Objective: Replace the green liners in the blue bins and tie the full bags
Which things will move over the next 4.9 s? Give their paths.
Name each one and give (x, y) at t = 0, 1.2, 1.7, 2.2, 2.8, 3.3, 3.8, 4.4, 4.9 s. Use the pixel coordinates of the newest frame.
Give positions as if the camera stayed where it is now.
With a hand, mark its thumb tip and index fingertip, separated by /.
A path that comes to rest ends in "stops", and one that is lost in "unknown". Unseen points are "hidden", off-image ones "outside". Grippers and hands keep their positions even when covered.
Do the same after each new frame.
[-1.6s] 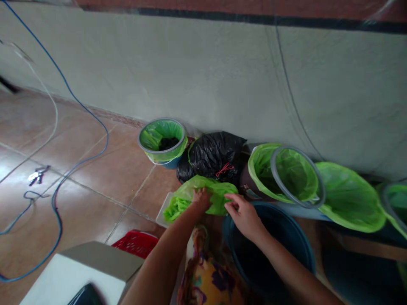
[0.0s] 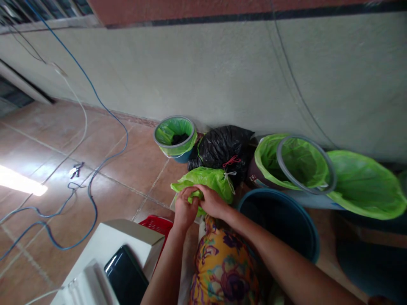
empty green bin liner: (195, 198) (337, 235) (326, 261) (349, 291) (311, 259) (301, 240) (290, 231) (310, 248) (309, 242)
left hand: (193, 199)/(196, 190) (257, 171)/(263, 183) (265, 186)/(269, 183) (301, 212)/(309, 212) (292, 208)/(286, 208) (259, 184)/(255, 182) (228, 177)/(228, 173) (294, 211)/(276, 211) (266, 195)/(258, 196)
right hand: (201, 200)/(195, 187) outside/(386, 279) outside (318, 222)/(305, 211) (322, 219)/(316, 216) (360, 242)/(345, 237) (367, 281)/(361, 277) (309, 216)/(312, 192) (332, 210)/(321, 212)

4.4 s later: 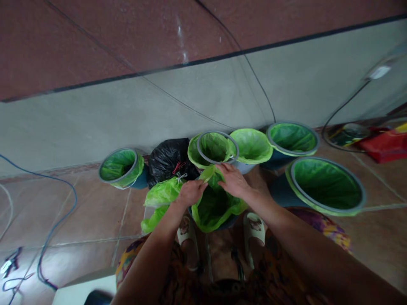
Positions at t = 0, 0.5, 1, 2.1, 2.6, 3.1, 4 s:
left hand: (207, 184)/(202, 190) (192, 183)/(192, 186) (174, 187)/(174, 187) (193, 186)/(194, 187) (198, 186)/(198, 187) (185, 190)/(182, 189) (189, 187)/(190, 191)
right hand: (219, 182)/(215, 167) (224, 173)/(225, 176) unknown

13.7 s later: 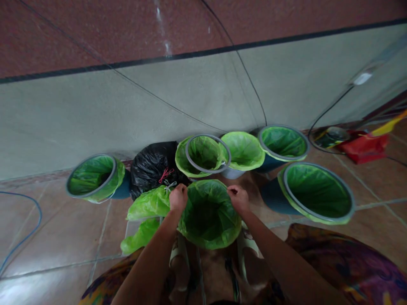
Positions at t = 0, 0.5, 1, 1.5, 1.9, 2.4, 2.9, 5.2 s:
left hand: (184, 190)/(187, 191) (179, 191)/(182, 184) (196, 184)/(199, 183) (198, 183)/(201, 184) (203, 184)/(203, 183) (188, 189)/(186, 191) (192, 184)/(192, 181) (195, 185)/(194, 183)
right hand: (229, 190)/(227, 191) (228, 185)/(228, 184) (221, 182)/(219, 184) (225, 178)/(223, 181) (215, 187)/(213, 185) (218, 187)/(222, 178) (220, 182)/(219, 180) (216, 187)/(215, 185)

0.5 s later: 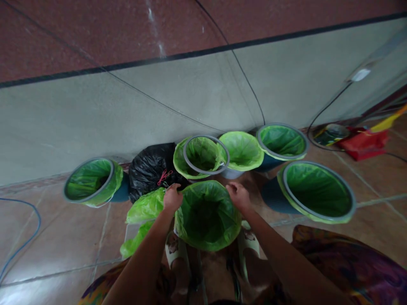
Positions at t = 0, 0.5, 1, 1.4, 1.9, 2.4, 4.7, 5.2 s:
left hand: (178, 193)/(181, 186) (195, 186)/(198, 185) (197, 185)/(200, 185) (202, 185)/(202, 185) (187, 191)/(185, 193) (191, 186)/(191, 183) (194, 187)/(193, 185) (184, 207)/(183, 206)
right hand: (227, 186)/(227, 185) (220, 183)/(218, 185) (224, 179)/(222, 182) (214, 188)/(213, 186) (217, 188)/(221, 179) (219, 183)/(218, 181) (216, 188)/(214, 186) (223, 187)/(227, 181)

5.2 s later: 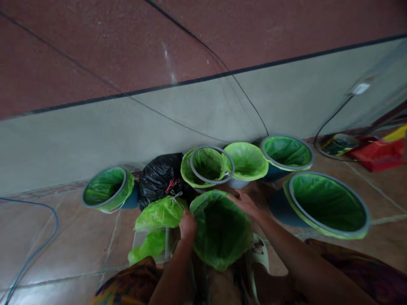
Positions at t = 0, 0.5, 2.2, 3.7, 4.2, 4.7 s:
gray bin rim ring: (212, 164) (212, 164) (212, 164) (216, 162) (223, 164) (227, 225)
left hand: (191, 215)/(190, 215) (198, 201)/(198, 197) (228, 201)/(225, 187) (237, 252)/(233, 232) (207, 228)/(205, 223) (200, 227)/(199, 220)
right hand: (228, 196)/(232, 190) (218, 196)/(215, 192) (252, 203)/(248, 205) (233, 180)/(232, 183) (235, 176)/(237, 177) (255, 220)/(255, 225)

